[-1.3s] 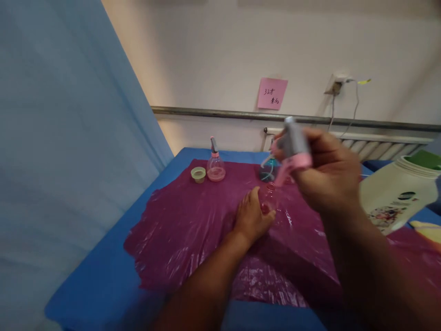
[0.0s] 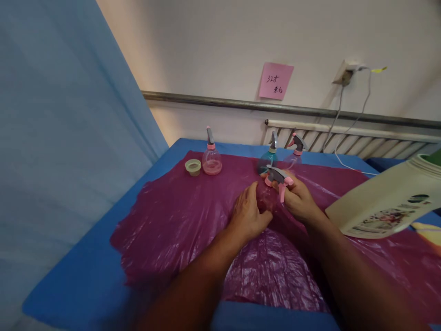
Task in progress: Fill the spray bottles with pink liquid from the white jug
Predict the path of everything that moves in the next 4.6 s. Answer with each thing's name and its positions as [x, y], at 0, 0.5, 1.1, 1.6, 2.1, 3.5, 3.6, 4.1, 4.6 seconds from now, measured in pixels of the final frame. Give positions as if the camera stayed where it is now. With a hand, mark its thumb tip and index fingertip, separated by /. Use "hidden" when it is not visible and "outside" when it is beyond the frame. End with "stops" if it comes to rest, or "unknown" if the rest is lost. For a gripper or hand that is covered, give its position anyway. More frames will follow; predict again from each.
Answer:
gray and pink spray nozzle: [277, 178] [269, 177] [272, 172] [273, 170] [274, 170] [274, 172] [274, 172] [275, 175] [278, 171]
left hand: [267, 211]/[263, 186] [269, 211]/[262, 180] [272, 212]/[263, 178] [271, 209]/[267, 177] [271, 210]/[266, 175] [271, 209]/[266, 176] [271, 209]/[266, 176] [272, 209]/[269, 177] [271, 208]/[263, 175]
right hand: [270, 182]/[267, 180] [265, 183]/[275, 179] [260, 184]/[276, 181] [266, 183]/[273, 175] [270, 182]/[270, 179] [269, 185]/[271, 176] [272, 183]/[268, 177] [271, 182]/[267, 180] [264, 183]/[268, 179]

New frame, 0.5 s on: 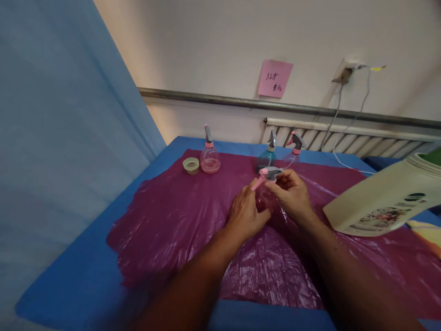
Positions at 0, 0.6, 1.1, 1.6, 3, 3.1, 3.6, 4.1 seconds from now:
gray and pink spray nozzle: [268, 176] [272, 170] [275, 168] [276, 169] [276, 171] [276, 171] [278, 174] [285, 169]

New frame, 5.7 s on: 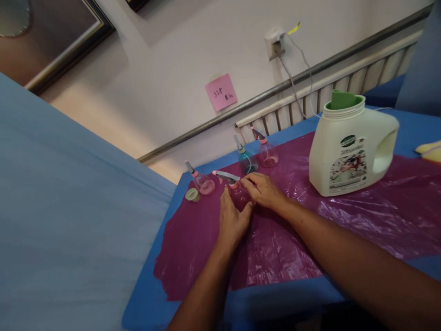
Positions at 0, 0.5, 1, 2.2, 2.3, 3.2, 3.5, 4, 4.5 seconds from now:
clear pink spray bottle: [239, 196] [227, 178] hidden [223, 173] stops
gray and pink spray nozzle: [228, 177] [213, 164] hidden [212, 156] stops
clear pink spray bottle: [204, 185] [204, 185] [204, 185] [204, 185] [204, 185] [215, 190] [241, 200] [241, 207] [242, 205]
gray and pink spray nozzle: [191, 169] [191, 169] [191, 169] [191, 169] [191, 169] [194, 169] [227, 175] [233, 182] [231, 182]
left hand: [250, 204]/[232, 184] [235, 181]/[223, 172] unknown
right hand: [241, 181]/[242, 187] [247, 172]/[251, 184] [244, 177]/[246, 185] [242, 188]/[247, 195] [242, 189]/[247, 196] [238, 182]/[240, 189] [244, 173]/[242, 178] [234, 197]/[237, 188] [234, 194]/[233, 191]

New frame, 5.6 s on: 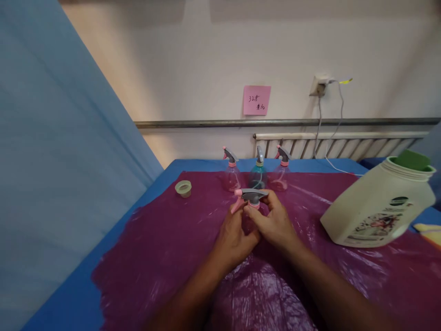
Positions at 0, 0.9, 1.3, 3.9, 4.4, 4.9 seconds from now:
clear pink spray bottle: [249, 223] [248, 225] [253, 220] [247, 210] stops
gray and pink spray nozzle: [249, 198] [243, 202] [264, 192] [166, 259] stops
left hand: [259, 226]/[257, 206] [263, 224]/[262, 212] [259, 230]/[253, 200] [254, 217]/[237, 195] [255, 217]/[235, 193] [253, 221]/[235, 195]
right hand: [247, 207]/[251, 195] [246, 208]/[244, 200] [257, 195]/[254, 190] [334, 244]/[326, 221] [408, 208]/[420, 196] unknown

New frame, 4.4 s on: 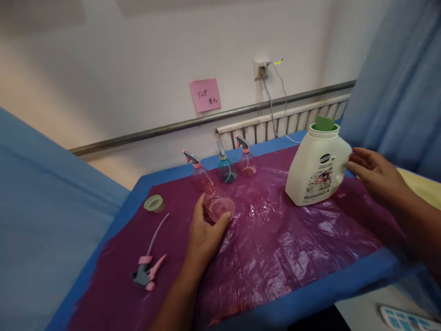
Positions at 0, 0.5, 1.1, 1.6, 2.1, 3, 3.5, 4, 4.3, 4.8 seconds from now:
white jug with green spout: [318, 166] [307, 172] [290, 181] [281, 182] [284, 185] [273, 193] [271, 193] [266, 196] stops
clear pink spray bottle: [219, 207] [221, 209] [220, 209] [219, 207] [219, 209] [208, 212] [193, 211] stops
left hand: [227, 212]/[206, 195] [227, 216]/[207, 197] [227, 216]/[207, 197] [227, 215]/[207, 196] [227, 216]/[206, 198] [216, 219]/[197, 197] [194, 224]/[188, 194] [188, 228]/[191, 197] stops

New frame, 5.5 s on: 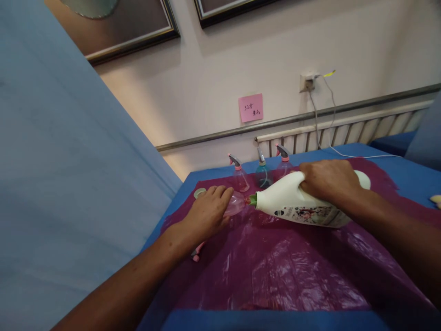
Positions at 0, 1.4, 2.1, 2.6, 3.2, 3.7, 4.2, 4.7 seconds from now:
clear pink spray bottle: [236, 202] [238, 198] [239, 197] stops
left hand: [224, 216]/[235, 196] [221, 209]/[235, 190] [223, 208]/[238, 187] [224, 207]/[238, 187] [223, 206]/[238, 188] [223, 204]/[238, 187] stops

